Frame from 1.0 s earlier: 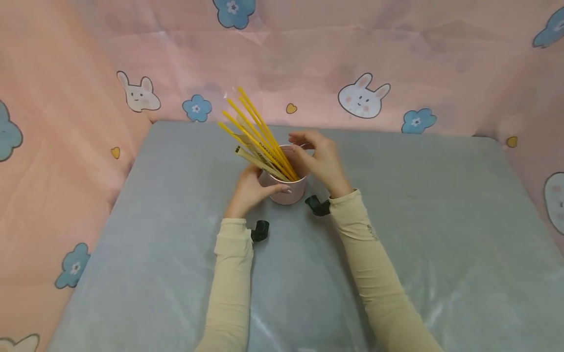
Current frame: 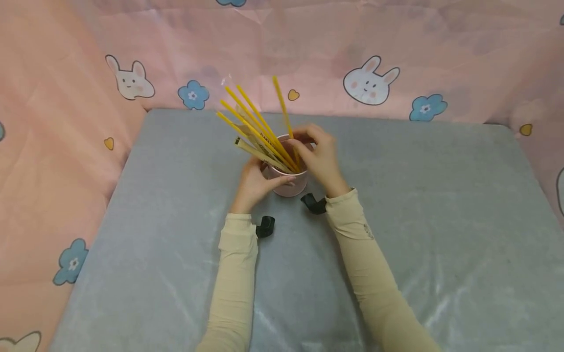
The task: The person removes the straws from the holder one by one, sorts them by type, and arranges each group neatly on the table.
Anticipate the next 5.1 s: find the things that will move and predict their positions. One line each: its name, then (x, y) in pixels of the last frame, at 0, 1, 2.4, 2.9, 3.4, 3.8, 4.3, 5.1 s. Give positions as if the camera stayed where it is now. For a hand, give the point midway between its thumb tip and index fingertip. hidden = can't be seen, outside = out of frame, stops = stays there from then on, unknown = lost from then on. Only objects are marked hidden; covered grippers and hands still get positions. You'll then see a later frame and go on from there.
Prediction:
yellow wrapped straw: (288, 125) (349, 117) (410, 111) (366, 130) (334, 155) (322, 172) (320, 180) (320, 180)
right hand: (297, 138) (334, 131) (396, 118) (368, 134) (339, 159) (328, 173) (326, 178) (325, 179)

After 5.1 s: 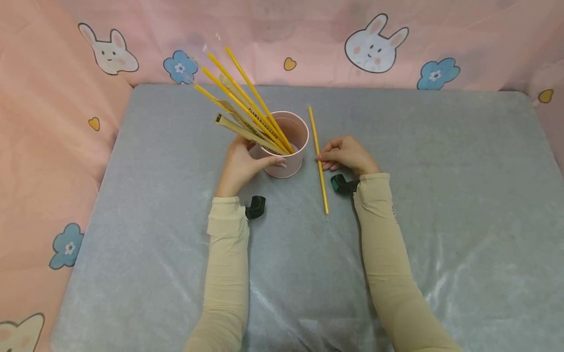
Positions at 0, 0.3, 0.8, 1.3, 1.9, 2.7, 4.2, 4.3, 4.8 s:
right hand: (325, 158) (325, 159) (325, 159) (327, 159) (327, 157) (332, 143) (281, 108) (278, 108) (274, 111)

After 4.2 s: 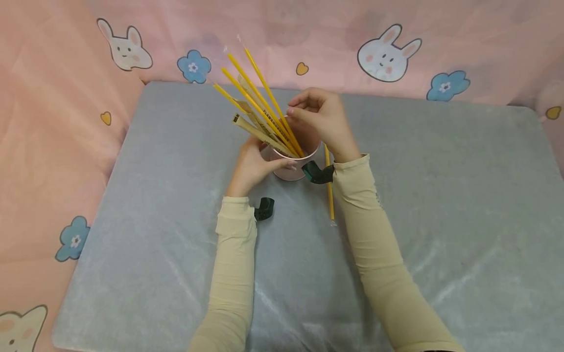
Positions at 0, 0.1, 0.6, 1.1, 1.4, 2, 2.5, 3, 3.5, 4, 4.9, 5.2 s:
yellow wrapped straw: (274, 103) (274, 103) (275, 103) (271, 105) (274, 104) (328, 96) (350, 90) (354, 90) (367, 88) (386, 87) (414, 92) (381, 114)
right hand: (296, 111) (293, 111) (289, 114) (286, 116) (287, 116) (328, 111) (345, 107) (348, 106) (356, 105) (377, 98) (409, 100) (382, 124)

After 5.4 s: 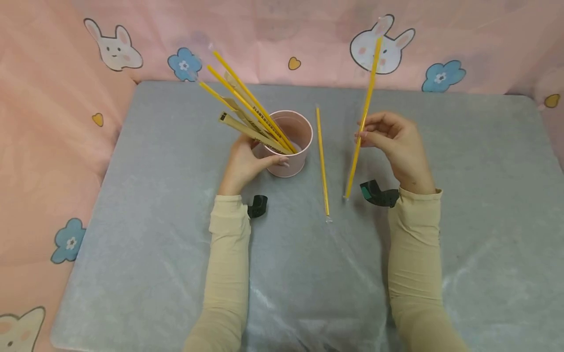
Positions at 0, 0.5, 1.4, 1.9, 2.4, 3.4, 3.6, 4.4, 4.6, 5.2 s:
yellow wrapped straw: (363, 121) (346, 143) (331, 161) stops
right hand: (365, 131) (351, 143) (338, 157) (337, 158) (336, 158) (337, 157) (336, 158) (335, 157) (335, 155) (339, 154)

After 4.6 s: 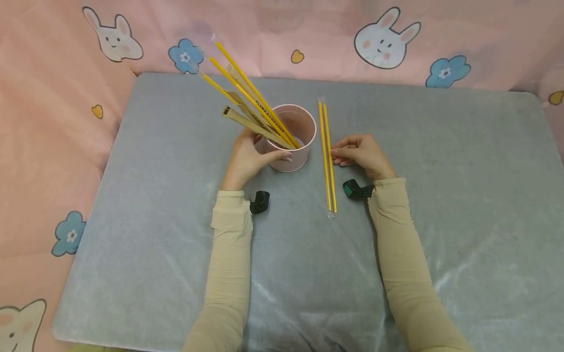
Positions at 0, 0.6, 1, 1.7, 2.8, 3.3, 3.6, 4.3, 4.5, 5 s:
yellow wrapped straw: (257, 96) (257, 96) (257, 96) (257, 96) (257, 96) (257, 96) (262, 100) (264, 104) (269, 100) (303, 89)
right hand: (338, 151) (342, 150) (347, 143) (350, 134) (292, 113) (287, 108) (285, 109) (282, 117) (283, 114) (307, 111)

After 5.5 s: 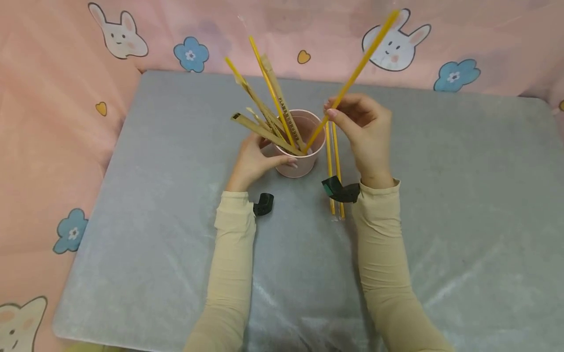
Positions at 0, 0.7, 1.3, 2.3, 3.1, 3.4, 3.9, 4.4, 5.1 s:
yellow wrapped straw: (345, 91) (389, 83) (413, 84) (431, 89) (437, 95) (415, 102) (387, 115) (368, 133) (352, 148)
right hand: (335, 108) (369, 100) (391, 95) (415, 93) (426, 99) (410, 108) (386, 125) (372, 135) (358, 147)

